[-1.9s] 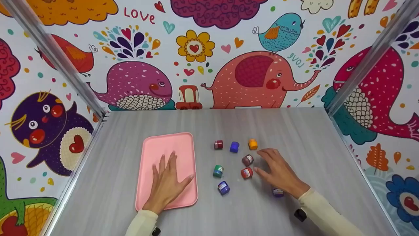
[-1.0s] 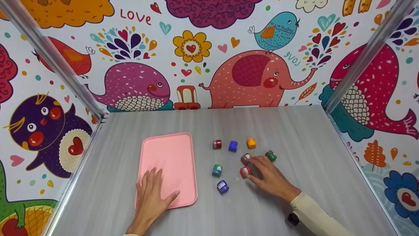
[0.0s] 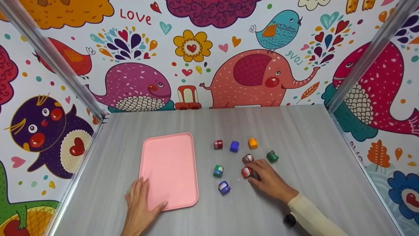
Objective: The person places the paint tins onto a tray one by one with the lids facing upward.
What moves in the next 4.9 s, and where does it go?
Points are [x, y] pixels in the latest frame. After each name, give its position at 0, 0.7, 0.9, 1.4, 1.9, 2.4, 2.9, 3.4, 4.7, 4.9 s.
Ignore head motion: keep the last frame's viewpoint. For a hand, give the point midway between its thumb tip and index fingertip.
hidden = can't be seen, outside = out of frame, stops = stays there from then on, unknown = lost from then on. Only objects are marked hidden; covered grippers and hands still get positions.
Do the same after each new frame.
orange-red paint tin: [247, 172] [247, 172] [247, 172] [247, 171] [247, 171] [247, 168] [242, 168] [237, 166] [218, 162] [213, 165]
left hand: [158, 193] [151, 197] stops
right hand: [247, 175] [247, 175] [247, 175] [247, 175] [246, 175] [244, 171] [239, 172] [234, 171] [215, 167] [211, 169]

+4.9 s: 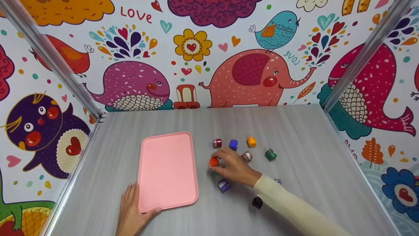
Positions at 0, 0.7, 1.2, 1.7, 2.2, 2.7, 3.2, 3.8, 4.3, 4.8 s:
orange-red paint tin: [213, 163] [199, 168] [190, 173] [182, 178] [175, 184] [167, 189] stops
right hand: [211, 167] [195, 172] [187, 176] [178, 182] [172, 188] [164, 194] [162, 196] [175, 188] [187, 180] [198, 175]

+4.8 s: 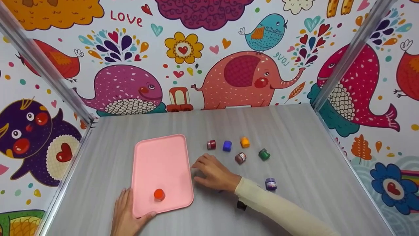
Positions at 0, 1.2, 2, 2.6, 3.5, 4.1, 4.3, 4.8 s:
right hand: [192, 177] [211, 175] [208, 174] [211, 169] stops

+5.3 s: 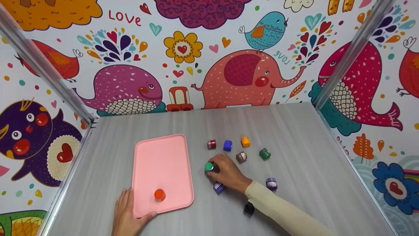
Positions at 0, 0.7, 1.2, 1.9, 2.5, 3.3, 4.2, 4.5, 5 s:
light green paint tin: [209, 167] [202, 171] [196, 173] [190, 177] [183, 184] [178, 190] stops
right hand: [207, 172] [200, 175] [195, 178] [188, 182] [181, 190] [176, 195] [182, 193] [188, 192] [200, 191]

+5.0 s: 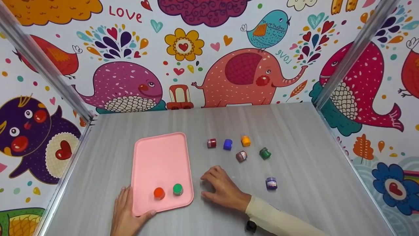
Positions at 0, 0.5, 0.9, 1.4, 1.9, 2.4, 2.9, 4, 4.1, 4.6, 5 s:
dark blue paint tin: [219, 185] [219, 185] [219, 186] [220, 185] [220, 184] [220, 182] [219, 178] [212, 171] [211, 170] [206, 166] [199, 163]
right hand: [200, 190] [209, 191] [213, 190] [215, 189] [217, 188] [218, 187] [217, 183] [209, 174] [208, 173] [203, 169] [196, 167]

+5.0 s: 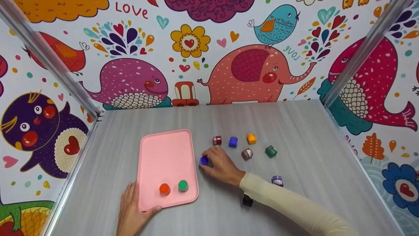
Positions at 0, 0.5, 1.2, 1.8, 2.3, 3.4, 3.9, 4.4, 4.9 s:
dark blue paint tin: [204, 161] [192, 162] [177, 165] [168, 173] stops
right hand: [201, 164] [188, 165] [174, 170] [164, 178] [167, 175] [204, 144] [212, 143] stops

